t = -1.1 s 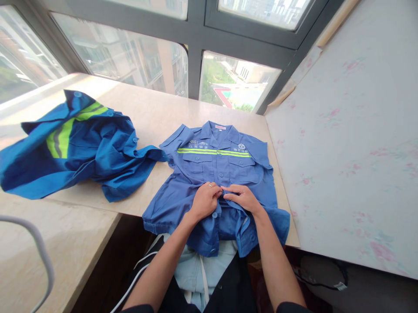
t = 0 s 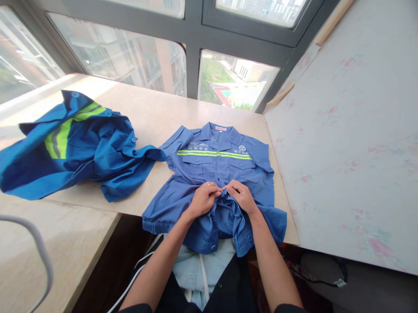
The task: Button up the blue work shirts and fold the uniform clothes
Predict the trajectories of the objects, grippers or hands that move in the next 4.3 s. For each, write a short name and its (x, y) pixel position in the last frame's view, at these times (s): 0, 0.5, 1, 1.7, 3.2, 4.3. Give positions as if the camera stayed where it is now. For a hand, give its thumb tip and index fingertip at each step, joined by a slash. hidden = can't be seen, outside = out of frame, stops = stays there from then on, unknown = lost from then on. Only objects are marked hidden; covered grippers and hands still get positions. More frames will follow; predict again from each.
blue short-sleeved work shirt with thin reflective stripes: (217, 180) (218, 179) (218, 180) (221, 187) stops
left hand: (220, 193)/(225, 196) (213, 186)/(215, 190) (223, 186)/(217, 173) (218, 183)/(217, 184) (218, 184)/(217, 187) (220, 189)/(219, 186)
right hand: (227, 187)/(223, 191) (234, 183)/(232, 190) (240, 183)/(244, 190) (240, 178)/(243, 180) (225, 184)/(221, 187) (226, 186)/(222, 186)

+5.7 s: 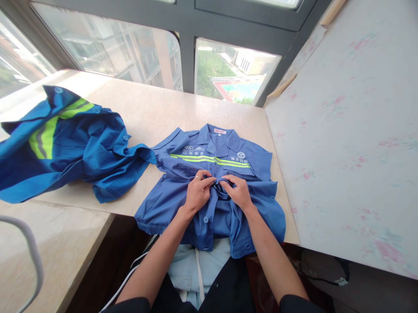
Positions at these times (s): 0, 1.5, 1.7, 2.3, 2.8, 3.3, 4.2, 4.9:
left hand: (210, 182)/(218, 181) (217, 167)/(219, 162) (215, 166)/(218, 166) (216, 168)/(218, 168) (221, 169)/(219, 170) (219, 169)/(218, 171) (221, 169)/(219, 168) (217, 171)/(219, 170)
right hand: (221, 181)/(219, 181) (253, 170)/(253, 178) (250, 167)/(249, 174) (217, 173)/(216, 162) (223, 166)/(220, 166) (223, 167)/(220, 170) (225, 165)/(223, 166) (225, 167)/(226, 171)

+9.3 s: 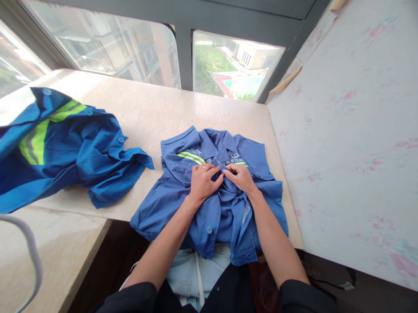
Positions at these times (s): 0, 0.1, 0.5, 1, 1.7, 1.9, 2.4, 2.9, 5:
left hand: (222, 175)/(220, 170) (221, 174)/(220, 170) (217, 173)/(219, 171) (217, 173)/(218, 174) (216, 173)/(220, 171) (213, 169)/(215, 168) (173, 162)/(174, 160) (211, 188)/(201, 163) unknown
right hand: (224, 171)/(225, 174) (224, 171)/(224, 174) (223, 172)/(223, 175) (222, 171)/(220, 173) (225, 167)/(224, 170) (227, 165)/(227, 168) (274, 156)/(262, 151) (270, 157)/(264, 150) (176, 216)/(167, 213)

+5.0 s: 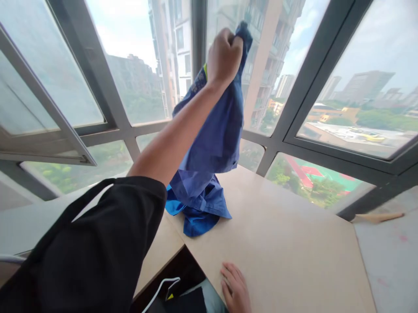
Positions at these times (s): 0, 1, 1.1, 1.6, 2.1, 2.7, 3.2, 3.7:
right hand: (225, 281)/(220, 271) (273, 306)/(265, 299) (289, 310)/(282, 302) (304, 294)/(298, 290) (305, 294)/(299, 290) (306, 295)/(302, 291) (303, 295)/(300, 291) (302, 298)/(298, 292)

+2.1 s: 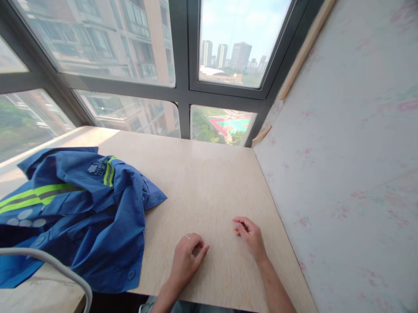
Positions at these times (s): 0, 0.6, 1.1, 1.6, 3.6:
blue short-sleeved work shirt with thin reflective stripes: (97, 213) (97, 213) (97, 213) (108, 211) (185, 228)
left hand: (205, 244)/(201, 250) (205, 247)/(202, 251) (182, 227)/(181, 231) (139, 184)/(113, 170) unknown
right hand: (237, 223)/(234, 222) (238, 223)/(236, 221) (237, 225)/(235, 222) (236, 228)/(234, 224) (251, 219)/(252, 209)

